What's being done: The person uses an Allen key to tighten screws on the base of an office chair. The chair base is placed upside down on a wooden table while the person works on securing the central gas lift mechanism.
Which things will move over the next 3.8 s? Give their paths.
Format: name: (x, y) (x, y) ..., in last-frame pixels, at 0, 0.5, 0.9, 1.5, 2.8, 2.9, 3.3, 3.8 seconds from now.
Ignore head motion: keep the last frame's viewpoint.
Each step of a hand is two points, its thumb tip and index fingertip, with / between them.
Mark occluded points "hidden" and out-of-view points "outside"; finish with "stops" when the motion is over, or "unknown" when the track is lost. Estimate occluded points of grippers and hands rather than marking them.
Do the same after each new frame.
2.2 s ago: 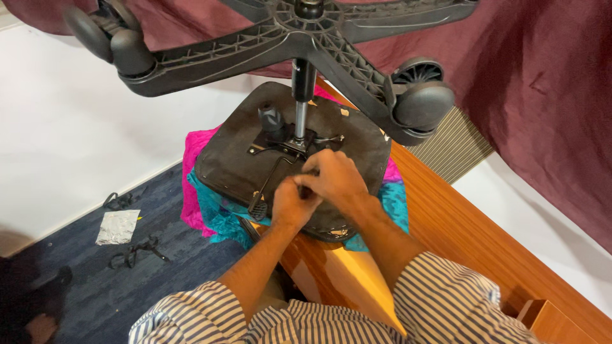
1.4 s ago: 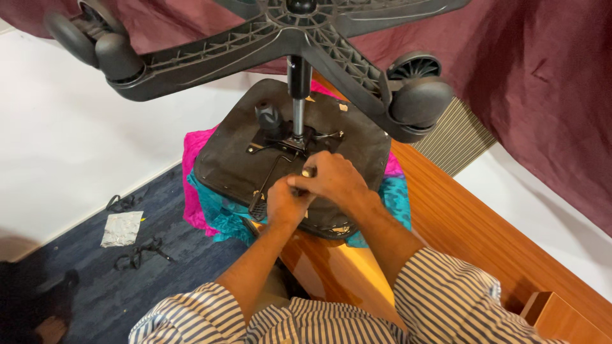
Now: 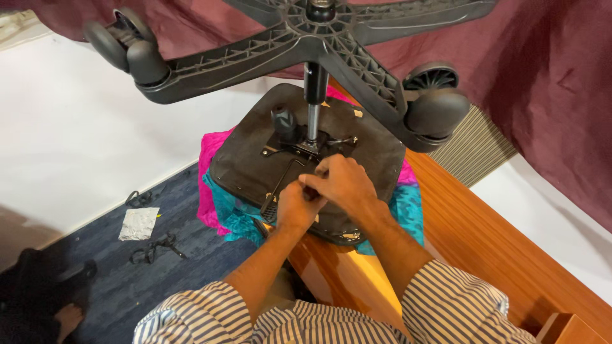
left hand: (326, 196)/(315, 189) (321, 195)/(318, 184) (320, 192)/(313, 181) stops
right hand: (309, 182)/(324, 180) (308, 185)/(304, 172) (306, 186)/(304, 171) (309, 185)/(312, 169) (304, 185)/(316, 176) (307, 186)/(316, 174) (306, 185)/(311, 163) (304, 189)/(301, 175)

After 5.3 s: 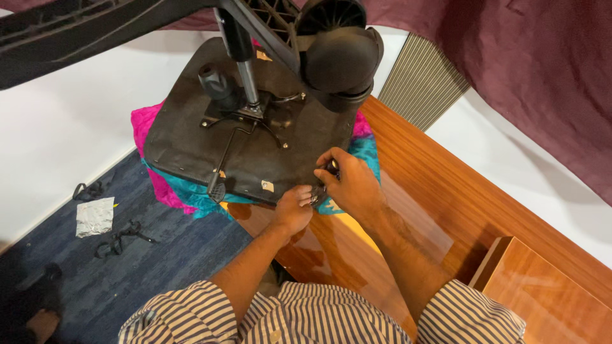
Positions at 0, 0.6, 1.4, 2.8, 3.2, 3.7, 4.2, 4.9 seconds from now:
dark-handled hex driver with metal cap: (326, 178) (326, 181) (320, 178) (314, 172) (318, 178) (313, 175) (309, 179) (312, 174)
left hand: (306, 205)/(312, 189) (309, 212)/(316, 196) (326, 192)/(326, 182) (327, 180)/(320, 168) (332, 185)/(326, 170) (320, 184)/(323, 171) (324, 185)/(323, 162) (326, 184)/(324, 168)
right hand: (318, 173)/(322, 165) (319, 177)/(323, 171) (318, 178)/(323, 165) (314, 177)/(312, 160) (323, 170)/(335, 165) (310, 173)/(324, 167) (302, 169)/(323, 177) (317, 176)/(308, 158)

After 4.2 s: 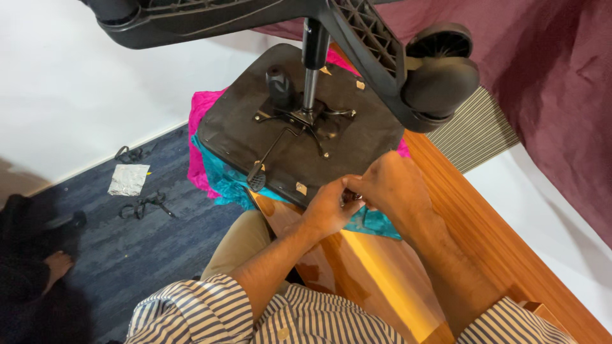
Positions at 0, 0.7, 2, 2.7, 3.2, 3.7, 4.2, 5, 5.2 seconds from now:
dark-handled hex driver with metal cap: (351, 194) (354, 190) (362, 189) (356, 191) (356, 192) (354, 190) (350, 194) (354, 194) (360, 191)
right hand: (350, 183)/(368, 195) (361, 193)/(355, 175) (358, 197)/(352, 180) (364, 195)/(352, 181) (366, 193)/(350, 182) (352, 194)/(346, 182) (353, 187)/(373, 181) (351, 186)/(355, 177) (353, 182)/(366, 165)

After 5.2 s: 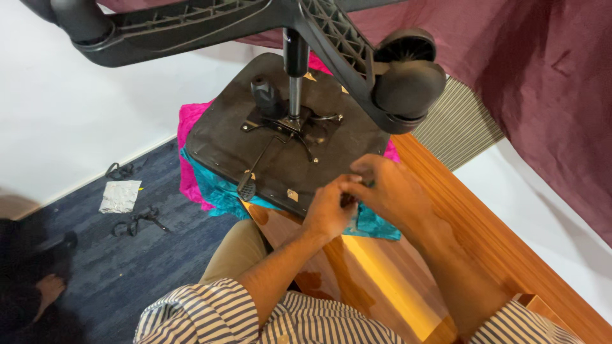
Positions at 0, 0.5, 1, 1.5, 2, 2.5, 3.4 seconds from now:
dark-handled hex driver with metal cap: (351, 192) (352, 198) (349, 197) (349, 192) (342, 195) (343, 188) (337, 186)
left hand: (357, 202)/(359, 180) (357, 202)/(359, 193) (359, 207)/(360, 186) (359, 203)/(357, 189) (351, 200)/(348, 194) (350, 198)/(350, 186) (349, 202)/(336, 190)
right hand: (343, 184)/(355, 166) (348, 200)/(342, 188) (351, 195)/(352, 184) (352, 192)/(366, 187) (342, 188)/(361, 182) (336, 188)/(343, 169) (337, 190)/(345, 171)

